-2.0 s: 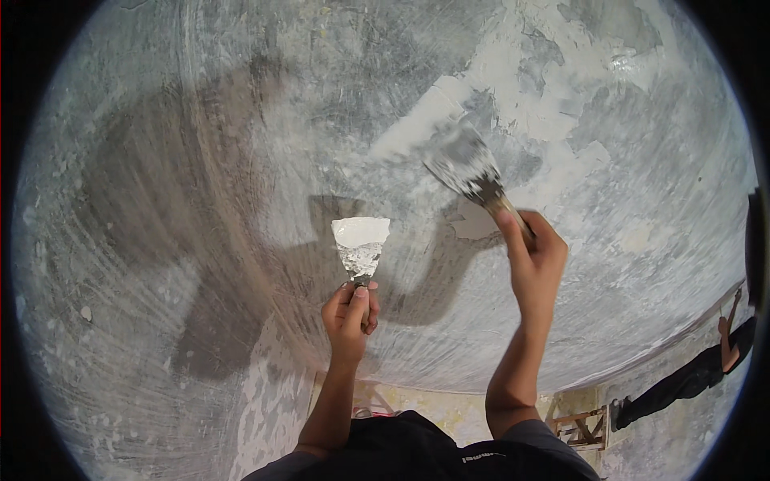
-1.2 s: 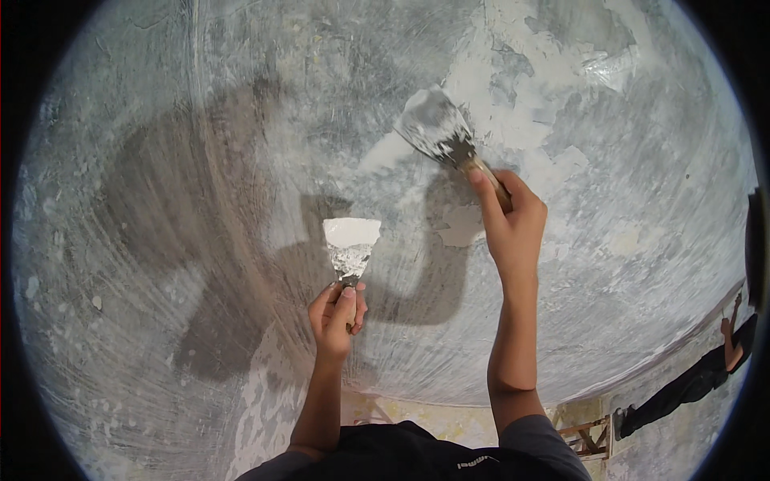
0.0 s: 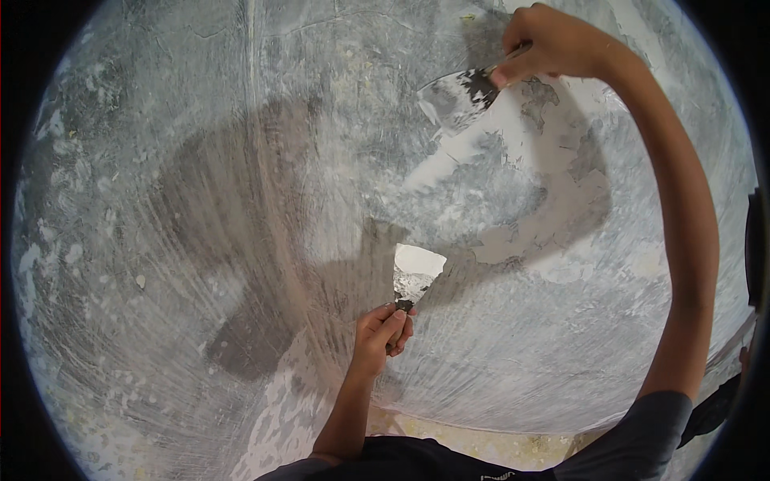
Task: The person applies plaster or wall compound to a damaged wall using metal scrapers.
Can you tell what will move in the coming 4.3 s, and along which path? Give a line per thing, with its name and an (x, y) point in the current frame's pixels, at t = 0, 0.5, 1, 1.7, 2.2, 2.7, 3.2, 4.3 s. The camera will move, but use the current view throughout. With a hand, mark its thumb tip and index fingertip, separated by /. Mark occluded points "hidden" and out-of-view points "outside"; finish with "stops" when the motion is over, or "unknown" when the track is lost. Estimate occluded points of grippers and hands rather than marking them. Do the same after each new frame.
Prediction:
plaster-covered metal scraper with wooden handle: (411, 287) (402, 288) (398, 278) (404, 248) (407, 253) (407, 256) (406, 227) (405, 232)
shiny metal scraper with wooden handle: (478, 87) (487, 73) (529, 75) (472, 87) (469, 91) (479, 91) (464, 162) (521, 65)
left hand: (399, 312)/(410, 314) (394, 312)/(405, 313) (389, 301)/(403, 303) (397, 273)/(409, 273) (398, 278)/(410, 278) (400, 279)/(412, 280) (399, 260)/(413, 260) (401, 256)/(415, 257)
right hand: (504, 74)/(532, 67) (520, 59)/(551, 52) (551, 72)/(589, 76) (500, 80)/(528, 72) (507, 69)/(520, 64) (512, 71)/(537, 68) (495, 150)/(522, 131) (543, 49)/(581, 62)

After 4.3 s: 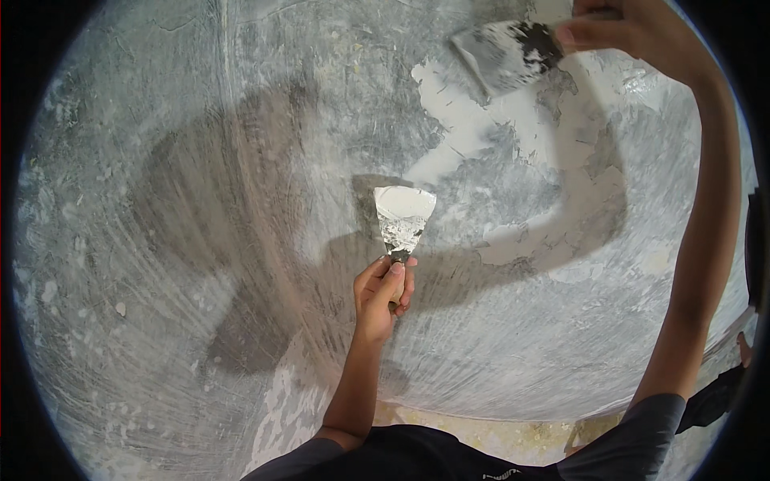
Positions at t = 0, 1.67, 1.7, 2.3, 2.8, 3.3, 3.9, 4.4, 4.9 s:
plaster-covered metal scraper with wooden handle: (401, 236) (395, 237) (398, 236) (432, 256) (392, 274) (391, 268) (399, 292) (285, 264) (276, 205)
shiny metal scraper with wooden handle: (535, 48) (492, 58) (475, 62) (478, 81) (573, 279) (471, 344) (448, 314) (430, 258) (454, 187)
left hand: (398, 263)/(412, 262) (393, 265)/(410, 262) (397, 266)/(414, 263) (418, 285)/(436, 283) (389, 298)/(405, 298) (384, 290)/(397, 292) (392, 317)/(395, 309) (282, 291)/(296, 284) (262, 235)/(279, 235)
right hand: (562, 31)/(603, 49) (503, 58)/(535, 58) (501, 60)/(533, 60) (516, 67)/(554, 69) (594, 302)/(600, 305) (479, 363)/(480, 360) (456, 340)/(459, 336) (438, 291)/(439, 289) (466, 223)/(475, 230)

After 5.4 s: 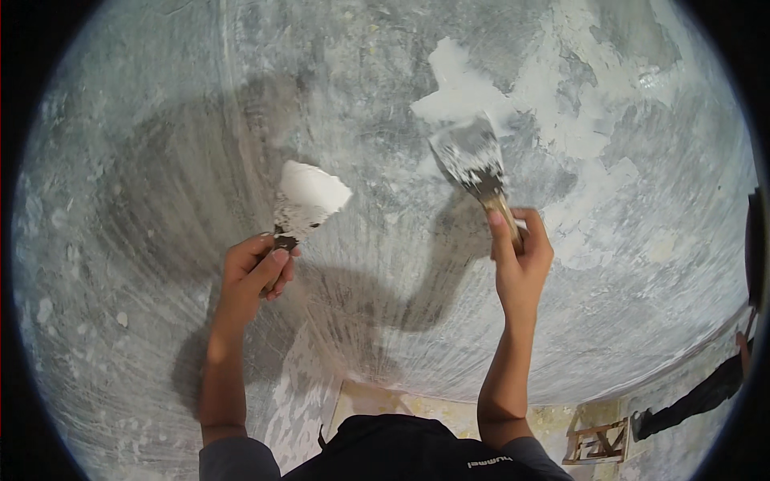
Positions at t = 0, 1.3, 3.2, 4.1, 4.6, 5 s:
plaster-covered metal scraper with wooden handle: (296, 220) (346, 318) (313, 316) (363, 308) (365, 308) (315, 283)
shiny metal scraper with wooden handle: (482, 180) (393, 311) (349, 298) (443, 294) (426, 309) (449, 267)
left hand: (281, 249)/(291, 262) (399, 344)/(372, 333) (365, 334)/(340, 327) (415, 344)/(383, 331) (383, 329)/(377, 328) (346, 315)/(329, 313)
right hand: (498, 213)/(504, 220) (541, 312)/(520, 287) (679, 448)/(696, 429) (456, 317)/(442, 314) (444, 324)/(440, 326) (462, 296)/(453, 293)

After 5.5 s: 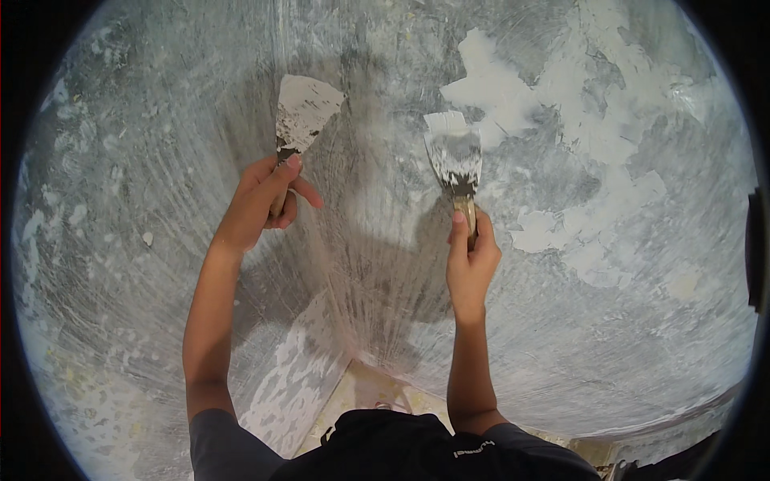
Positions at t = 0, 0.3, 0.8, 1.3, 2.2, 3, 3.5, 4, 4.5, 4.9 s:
plaster-covered metal scraper with wooden handle: (296, 135) (324, 137) (320, 160) (321, 168) (323, 163) (325, 169) (330, 177) (329, 169) (319, 169) (315, 167)
shiny metal scraper with wooden handle: (461, 180) (458, 168) (463, 167) (462, 170) (444, 183) (439, 203) (462, 181) (468, 138) (470, 147) (463, 156)
left hand: (294, 151)/(297, 179) (323, 155)/(316, 184) (320, 187)/(314, 204) (323, 216)/(311, 213) (315, 184)/(324, 198) (319, 193)/(319, 210) (320, 202)/(328, 215) (317, 193)/(327, 207) (310, 201)/(318, 217) (305, 193)/(318, 208)
right hand: (461, 215)/(463, 210) (461, 204)/(464, 197) (467, 201)/(471, 197) (467, 207)/(468, 207) (450, 216)/(435, 224) (438, 228)/(438, 229) (462, 221)/(463, 221) (479, 172)/(485, 182) (488, 177)/(498, 192) (479, 185)/(487, 198)

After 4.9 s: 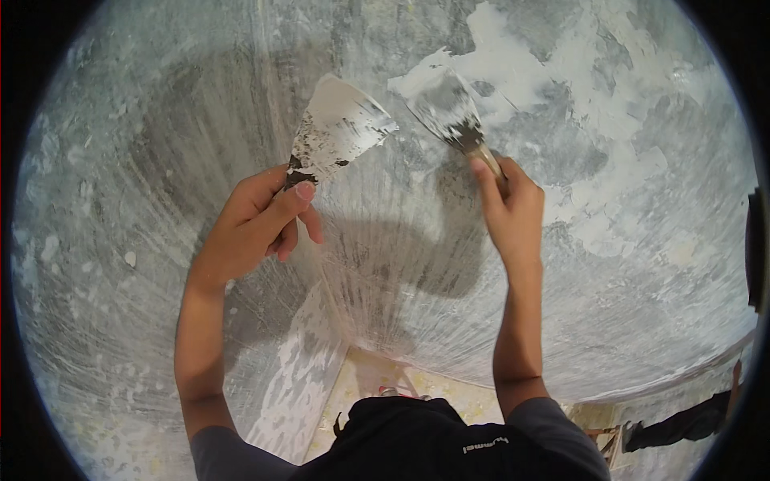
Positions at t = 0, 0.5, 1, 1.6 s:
plaster-covered metal scraper with wooden handle: (314, 154) (306, 161) (384, 240) (344, 241)
shiny metal scraper with wooden handle: (463, 133) (494, 210) (457, 243) (452, 157)
left hand: (308, 184)/(320, 199) (299, 182)/(309, 200) (377, 261)/(374, 272) (342, 263)/(342, 286)
right hand: (483, 162)/(490, 175) (508, 241)/(511, 242) (472, 274)/(465, 284) (473, 194)/(468, 203)

